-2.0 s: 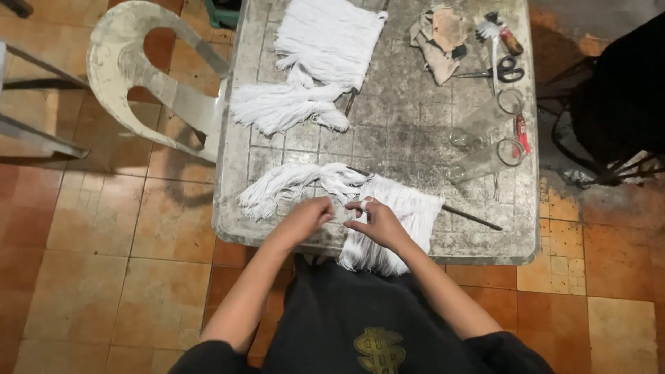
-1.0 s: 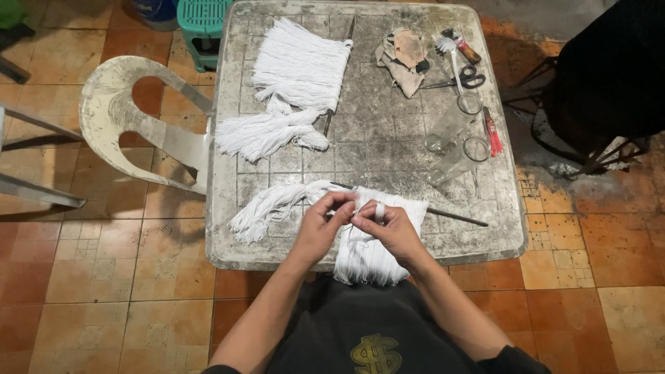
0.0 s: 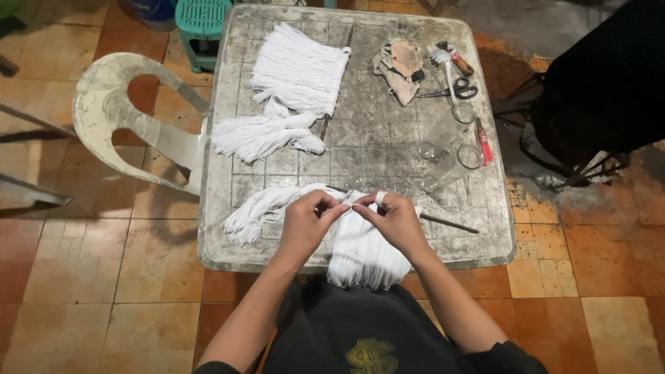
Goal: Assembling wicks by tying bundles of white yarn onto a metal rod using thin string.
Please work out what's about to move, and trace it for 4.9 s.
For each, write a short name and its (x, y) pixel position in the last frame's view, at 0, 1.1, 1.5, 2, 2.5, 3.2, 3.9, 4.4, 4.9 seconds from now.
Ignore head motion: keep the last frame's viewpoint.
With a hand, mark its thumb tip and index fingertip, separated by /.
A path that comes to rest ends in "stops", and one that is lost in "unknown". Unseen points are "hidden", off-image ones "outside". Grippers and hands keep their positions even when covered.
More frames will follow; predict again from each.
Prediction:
looped bunch of white yarn wicks: (380, 197) (398, 197) (386, 200) (383, 205) (385, 204) (385, 210) (391, 215) (387, 219) (378, 209)
white yarn strand: (350, 206) (375, 203) (360, 205) (364, 207) (360, 208) (355, 220) (349, 219) (345, 212) (357, 209)
left hand: (349, 209)/(337, 208) (372, 228)/(361, 223) (355, 198)/(353, 199) (358, 200)/(355, 201) (357, 200)/(359, 201) (348, 203)/(348, 213) (338, 200)/(341, 213) (338, 196)/(338, 207) (347, 219)/(347, 217)
right hand: (353, 211)/(352, 204) (368, 197)/(371, 196) (364, 209)/(364, 207) (365, 213)/(365, 213) (369, 208)/(365, 209) (364, 219)/(362, 218) (358, 221)/(361, 216) (354, 217)/(352, 215) (349, 225)/(349, 216)

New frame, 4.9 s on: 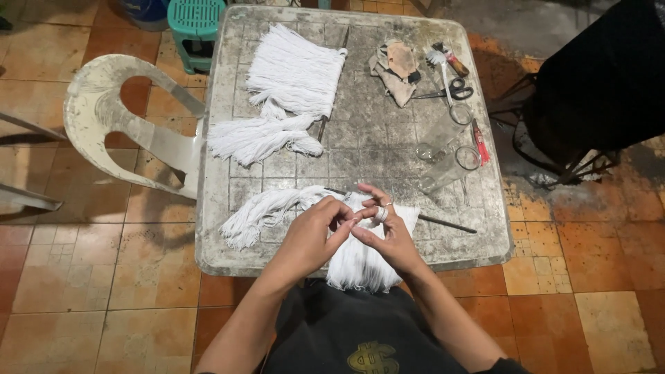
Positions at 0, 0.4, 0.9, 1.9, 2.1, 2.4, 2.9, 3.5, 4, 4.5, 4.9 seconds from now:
looped bunch of white yarn wicks: (381, 214) (371, 217) (373, 222) (350, 200) (348, 204) (343, 201) (340, 200) (349, 210) (390, 223) (430, 200) (415, 216)
white yarn strand: (361, 215) (354, 225) (349, 230) hidden hidden hidden hidden hidden hidden hidden hidden
white yarn strand: hidden hidden hidden hidden hidden hidden (324, 202) (324, 215) (354, 218) (362, 230) (336, 250)
left hand: (351, 225)/(351, 223) (371, 226)/(359, 218) (366, 227)/(351, 213) (322, 205)/(325, 201) (324, 204)/(324, 203) (321, 202)/(322, 202) (322, 205)/(321, 203) (312, 215)/(317, 209) (334, 195)/(348, 193) (303, 237)/(317, 230) (271, 243)/(274, 240)
right hand: (352, 231)/(352, 222) (378, 205)/(360, 206) (378, 207)/(355, 202) (332, 210)/(328, 206) (337, 211)/(333, 204) (337, 209)/(332, 200) (328, 208)/(327, 205) (334, 219)/(337, 217) (365, 244)/(364, 230) (409, 206)/(412, 204) (399, 224)/(402, 223)

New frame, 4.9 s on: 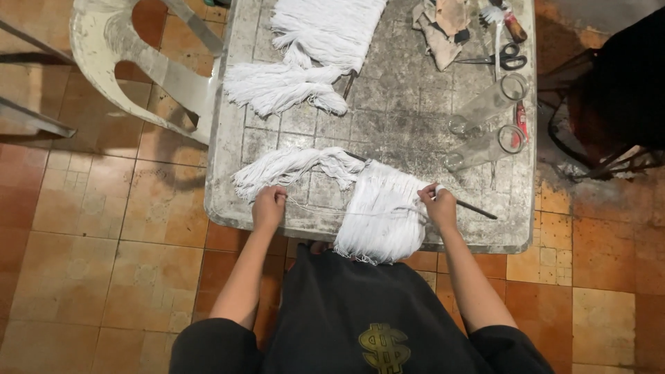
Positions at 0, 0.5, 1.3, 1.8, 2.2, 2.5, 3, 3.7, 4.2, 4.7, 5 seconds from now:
looped bunch of white yarn wicks: (437, 190) (425, 188) (406, 191) (403, 197) (402, 198) (400, 196) (436, 178) (401, 178) (386, 173) (419, 183) (430, 176)
white yarn strand: (348, 213) (352, 213) (384, 189) (379, 192) (378, 192) (376, 191) (401, 188) (379, 185) (355, 189) (357, 196) (396, 181)
left hand: (282, 198)/(285, 195) (299, 198)/(297, 198) (387, 189)/(387, 177) (379, 189)/(376, 188) (379, 191)/(377, 189) (377, 188)/(373, 186) (388, 206)/(391, 215) (377, 191)/(379, 187) (359, 198)/(362, 198) (385, 183)/(384, 174) (397, 223)/(393, 218)
right hand: (418, 196)/(422, 195) (404, 194)/(410, 185) (375, 196)/(378, 202) (367, 202)/(368, 211) (367, 204)/(368, 212) (367, 204)/(370, 212) (398, 174)/(400, 175) (370, 197)/(371, 186) (348, 183)/(344, 172) (374, 192)/(379, 183) (390, 175)/(397, 173)

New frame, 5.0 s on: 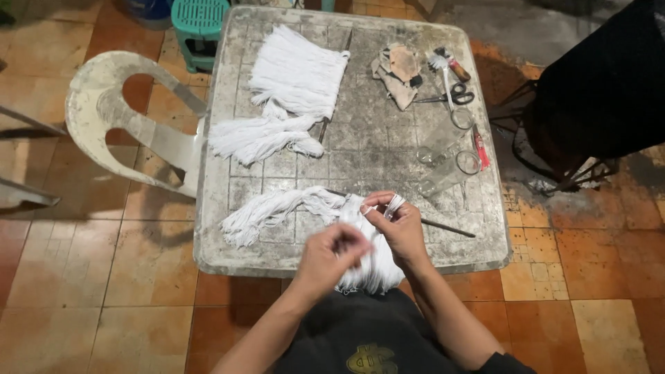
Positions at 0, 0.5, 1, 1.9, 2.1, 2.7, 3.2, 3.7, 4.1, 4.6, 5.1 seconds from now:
looped bunch of white yarn wicks: (395, 204) (389, 209) (385, 208) (387, 210) (387, 210) (384, 208) (380, 212) (384, 215) (386, 216) (401, 203) (355, 205)
white yarn strand: (367, 212) (362, 212) (362, 213) (356, 217) (352, 216) (358, 213) (365, 211) hidden hidden hidden hidden
left hand: (371, 248)/(368, 244) (355, 211)/(360, 211) (366, 216)/(361, 213) (345, 206)/(342, 216) (341, 204)/(342, 214) (353, 212)/(352, 221) (370, 212)/(369, 203) (381, 219)/(373, 221) (374, 219)/(350, 210) (354, 230)/(346, 241) (326, 207)/(327, 205)
right hand: (361, 207)/(367, 204) (364, 215)/(365, 214) (369, 210)/(360, 215) (365, 218)/(363, 216) (362, 215)/(360, 217) (366, 216)/(352, 207) (365, 227)/(364, 232) (394, 198)/(368, 185) (398, 195)/(373, 187) (411, 184)/(395, 178) (339, 211)/(346, 213)

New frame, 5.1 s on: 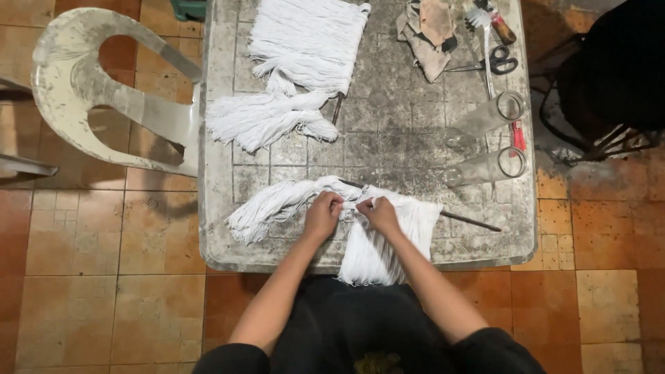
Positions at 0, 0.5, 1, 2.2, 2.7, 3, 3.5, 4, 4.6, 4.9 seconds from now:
looped bunch of white yarn wicks: (372, 202) (394, 209) (404, 223) (360, 233) (402, 242) (422, 255) (423, 252) (415, 255) (410, 266) (410, 267)
white yarn strand: (349, 205) (354, 202) (380, 220) (345, 242) (371, 246) (390, 262) (381, 254) (388, 266) (381, 278) (380, 277)
left hand: (341, 205)/(341, 202) (329, 194)/(336, 195) (375, 210)/(391, 204) (336, 251)/(332, 248) (372, 249)/(378, 239) (381, 262)/(387, 266) (374, 255)/(375, 257) (386, 263)/(384, 270) (380, 257)/(384, 265) (376, 259)/(378, 265)
right hand: (355, 209)/(362, 209) (373, 216)/(379, 214) (379, 243)/(382, 234) (344, 257)/(343, 243) (372, 241)/(373, 245) (391, 248)/(388, 261) (396, 252)/(385, 248) (390, 257)/(378, 252) (380, 262)/(373, 274) (378, 259)/(373, 267)

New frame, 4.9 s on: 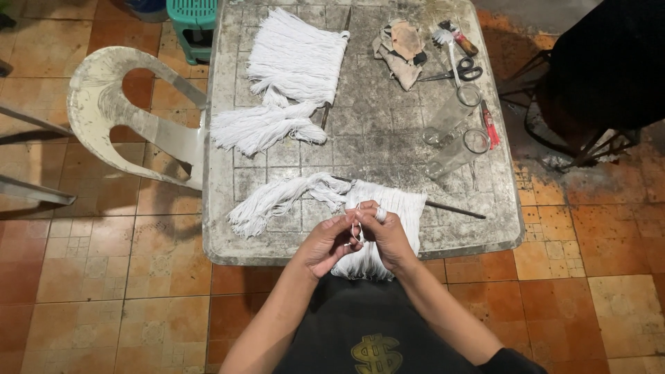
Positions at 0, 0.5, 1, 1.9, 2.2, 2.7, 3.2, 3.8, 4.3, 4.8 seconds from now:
looped bunch of white yarn wicks: (381, 215) (375, 217) (376, 216) (442, 186) (464, 194) (372, 197) (339, 196) (375, 197) stops
white yarn strand: (357, 229) (351, 226) (353, 232) (383, 198) (368, 199) (341, 206) (330, 220) (321, 213) (348, 204) (349, 200)
left hand: (353, 214)/(357, 222) (351, 212)/(354, 221) (350, 212)/(354, 221) (331, 214)/(340, 222) (290, 198)/(287, 200) (339, 208)/(333, 207) (342, 229)/(346, 227) (335, 207)/(338, 201) (343, 204)/(342, 208) (345, 204)/(347, 203)
right hand: (354, 209)/(350, 218) (349, 211)/(345, 224) (349, 212)/(348, 223) (414, 172)/(411, 178) (446, 185)/(447, 186) (348, 209)/(347, 204) (316, 215)/(313, 212) (334, 210)/(339, 202) (345, 211)/(349, 201) (354, 199)/(353, 206)

